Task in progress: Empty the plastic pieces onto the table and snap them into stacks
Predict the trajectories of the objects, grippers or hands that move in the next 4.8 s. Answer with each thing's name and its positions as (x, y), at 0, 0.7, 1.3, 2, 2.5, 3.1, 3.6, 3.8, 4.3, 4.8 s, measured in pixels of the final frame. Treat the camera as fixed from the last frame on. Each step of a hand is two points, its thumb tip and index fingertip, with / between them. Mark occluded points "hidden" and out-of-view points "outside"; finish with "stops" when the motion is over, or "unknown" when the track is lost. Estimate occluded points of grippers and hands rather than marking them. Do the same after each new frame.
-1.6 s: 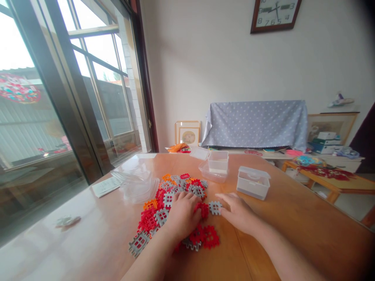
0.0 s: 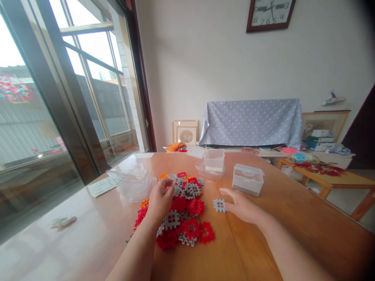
grey plastic lattice tile: hidden (175, 193) (179, 185) (209, 203) (220, 203) (221, 204) stops
left hand: (172, 186)/(173, 183) (178, 198)/(177, 190) (178, 185)/(175, 189) (203, 201)/(199, 198) (186, 187)/(184, 189) (183, 186)/(181, 189) (180, 184)/(178, 187) (170, 183)/(170, 185) (168, 199)/(168, 195) (176, 187)/(171, 189)
right hand: (226, 205)/(219, 191) (220, 202)/(216, 196) (218, 198)/(214, 190) (212, 210)/(206, 193) (224, 207)/(219, 196) (223, 210)/(222, 207) (223, 207)/(219, 201) (225, 202)/(221, 195) (224, 199)/(220, 194) (221, 196)/(218, 192)

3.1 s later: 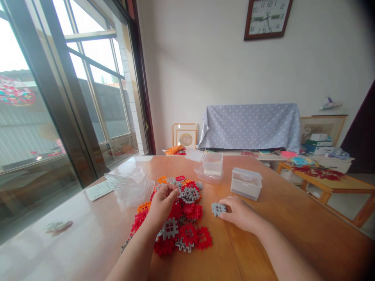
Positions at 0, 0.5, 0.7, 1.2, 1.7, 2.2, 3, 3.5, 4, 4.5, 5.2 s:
grey plastic lattice tile: hidden hidden hidden hidden (169, 191) (195, 204) (202, 208) (219, 203) (219, 208) stops
left hand: (181, 190)/(179, 193) (177, 188)/(176, 191) (168, 187)/(168, 189) (166, 203)/(166, 199) (173, 191)/(169, 193) (194, 200)/(189, 201) (198, 203)/(193, 205) (187, 195)/(186, 198) (186, 194)/(184, 197) (182, 191)/(181, 195) (175, 201)/(177, 190)
right hand: (221, 215)/(220, 212) (221, 212)/(217, 206) (223, 206)/(219, 199) (222, 204)/(219, 199) (220, 201)/(217, 197) (203, 219)/(203, 194) (206, 219)/(201, 199) (224, 207)/(220, 194) (224, 213)/(218, 201) (223, 211)/(219, 198) (217, 204)/(214, 199)

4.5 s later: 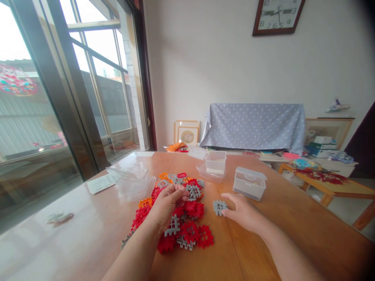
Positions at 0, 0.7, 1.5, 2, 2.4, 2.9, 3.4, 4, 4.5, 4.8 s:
grey plastic lattice tile: hidden (176, 189) (197, 193) (207, 199) (216, 199) (220, 205) stops
left hand: (185, 188)/(183, 192) (177, 198)/(179, 187) (194, 193)/(192, 198) (202, 201)/(199, 203) (203, 201)/(201, 201) (192, 193)/(191, 196) (184, 188)/(182, 190) (186, 204)/(190, 202) (185, 202)/(187, 201) (182, 200)/(187, 199)
right hand: (225, 209)/(221, 197) (220, 202)/(217, 197) (212, 208)/(212, 190) (213, 208)/(211, 190) (221, 208)/(216, 192) (226, 212)/(219, 201) (226, 205)/(221, 194) (220, 203)/(215, 196) stops

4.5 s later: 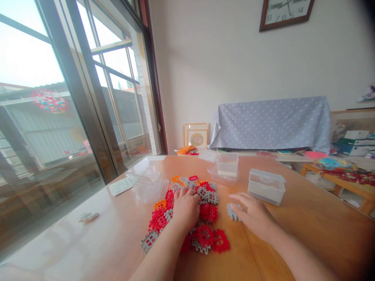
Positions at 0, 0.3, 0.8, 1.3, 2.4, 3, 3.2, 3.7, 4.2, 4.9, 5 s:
grey plastic lattice tile: hidden hidden hidden (194, 191) (220, 204) (224, 216) (232, 205) (236, 208) stops
red plastic lattice tile: (220, 241) (220, 241) (220, 241) (220, 241) (220, 241) (220, 241) (220, 241) (220, 241) (220, 241) (216, 229) (215, 224)
left hand: (198, 205)/(200, 204) (195, 202)/(200, 202) (196, 200)/(199, 203) (203, 193)/(201, 198) (219, 209)/(213, 203) (221, 213)/(219, 209) (215, 205)/(212, 200) (209, 199)/(206, 198) (207, 199)/(204, 197) (223, 244)/(220, 218) (215, 229)/(215, 219)
right hand: (233, 206)/(229, 199) (233, 205)/(229, 199) (233, 205)/(228, 199) (232, 204)/(227, 198) (225, 207)/(224, 200) (231, 228)/(221, 209) (238, 215)/(231, 200) (239, 216)/(235, 202) (239, 218)/(235, 204) (237, 201)/(236, 195) (237, 200)/(235, 196)

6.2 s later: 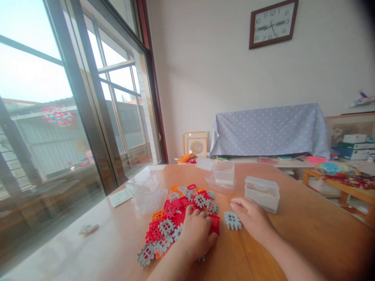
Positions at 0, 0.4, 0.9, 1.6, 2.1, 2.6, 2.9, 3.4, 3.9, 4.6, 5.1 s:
grey plastic lattice tile: hidden hidden hidden (214, 206) (214, 200) (224, 209) (226, 210) (232, 217) stops
left hand: (217, 236)/(212, 229) (205, 217)/(207, 217) (178, 197)/(180, 193) (210, 212)/(215, 197) (212, 208)/(214, 195) (218, 219)/(221, 198) (222, 219)/(222, 197) (209, 214)/(214, 208) (227, 226)/(226, 214) (232, 228)/(231, 219) (206, 216)/(209, 213)
right hand: (234, 206)/(231, 204) (236, 204)/(232, 202) (236, 203)/(233, 203) (237, 202)/(234, 203) (238, 202)/(233, 199) (232, 219)/(223, 199) (232, 219)/(225, 201) (238, 223)/(231, 207) (243, 215)/(240, 209) (243, 215)/(240, 209) (242, 211)/(239, 204)

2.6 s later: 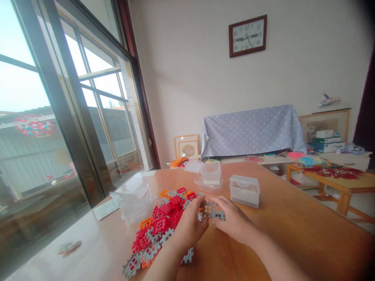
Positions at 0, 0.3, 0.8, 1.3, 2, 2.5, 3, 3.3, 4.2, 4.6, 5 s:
grey plastic lattice tile: (208, 209) (210, 210) (218, 216) stops
grey plastic lattice tile: (187, 255) (187, 255) (187, 255) (187, 255) (187, 255) (187, 255) (187, 255) (187, 255) (187, 255) (185, 253) (197, 221)
left hand: (205, 220)/(206, 199) (208, 220)/(207, 198) (196, 216)/(201, 209) (213, 226)/(212, 215) (216, 227)/(216, 218) (193, 219)/(196, 215) (195, 218)/(196, 221) (192, 212)/(192, 215) (178, 206)/(181, 205) (180, 206)/(183, 205) (187, 202)/(188, 208)
right hand: (217, 219)/(208, 200) (217, 218)/(210, 202) (223, 222)/(217, 207) (229, 214)/(226, 208) (228, 214)/(226, 208) (228, 210)/(225, 204) (226, 205)/(224, 203) (226, 205)/(224, 202) (219, 218)/(219, 195) (192, 275)/(180, 247) (200, 224)/(201, 232)

